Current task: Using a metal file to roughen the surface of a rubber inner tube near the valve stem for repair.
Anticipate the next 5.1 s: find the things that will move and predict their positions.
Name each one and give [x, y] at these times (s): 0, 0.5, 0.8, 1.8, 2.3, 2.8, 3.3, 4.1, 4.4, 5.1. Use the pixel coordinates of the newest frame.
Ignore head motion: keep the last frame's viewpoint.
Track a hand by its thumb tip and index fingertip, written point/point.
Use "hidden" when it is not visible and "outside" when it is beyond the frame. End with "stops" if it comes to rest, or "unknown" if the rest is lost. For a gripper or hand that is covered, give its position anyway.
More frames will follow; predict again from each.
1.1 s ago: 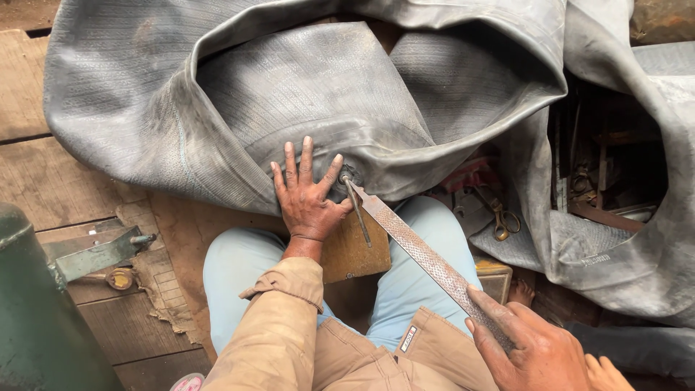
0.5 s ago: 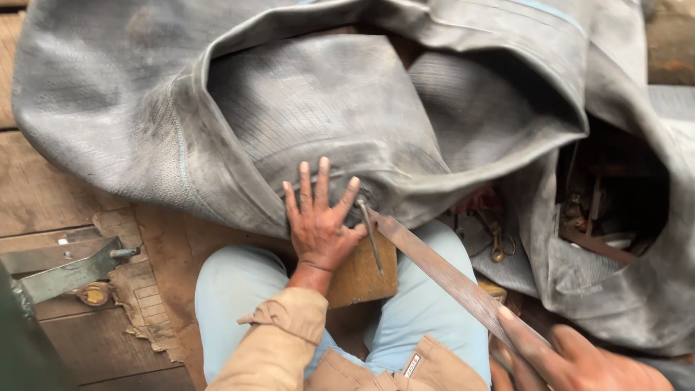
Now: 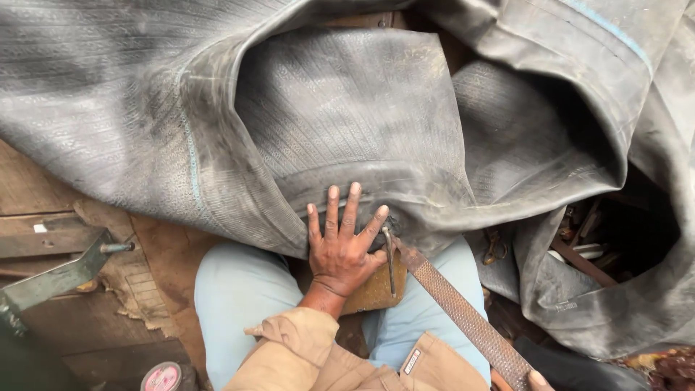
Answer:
flat metal file: [465, 315] [480, 345] [498, 344] [546, 183] stops
left hand: [396, 240]/[385, 208] [393, 252]/[395, 220] [398, 266]/[391, 226] [406, 287]/[395, 248] [406, 285]/[397, 244] [401, 269]/[393, 229] [400, 258]/[386, 215] [417, 252]/[411, 209] [416, 252]/[409, 209] [414, 248]/[410, 203]
right hand: [422, 285]/[418, 275] outside/[518, 360] outside/[538, 359] [462, 272]/[470, 264] [379, 261]/[384, 260] [361, 247]/[365, 248] unknown

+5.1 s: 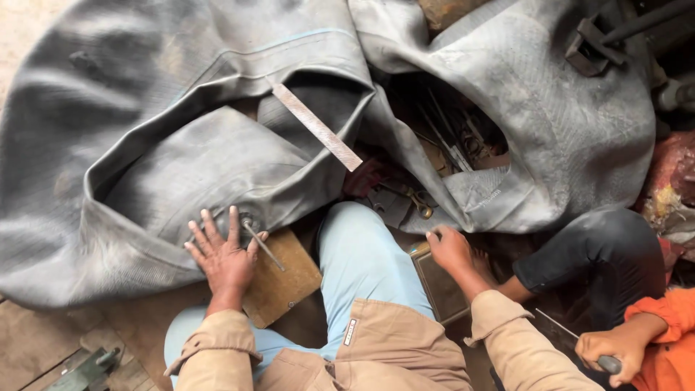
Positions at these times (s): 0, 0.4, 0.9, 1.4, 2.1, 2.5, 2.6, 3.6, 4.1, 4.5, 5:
left hand: [266, 235]/[234, 207] [263, 235]/[232, 206] [261, 234]/[228, 206] [263, 238]/[229, 209] [265, 233]/[230, 204] [265, 233]/[231, 206] [265, 234]/[230, 207] [256, 256]/[227, 229] [247, 283]/[213, 267] [283, 249]/[269, 227] [275, 239]/[269, 230]
right hand: [425, 232]/[430, 232] [431, 249]/[441, 241] [409, 238]/[412, 231] [418, 208]/[421, 201] [415, 236]/[418, 229] [398, 212]/[399, 203] [391, 215]/[392, 206] [331, 245]/[333, 235] [308, 234]/[308, 223] [297, 221]/[302, 212] [293, 212]/[300, 203]

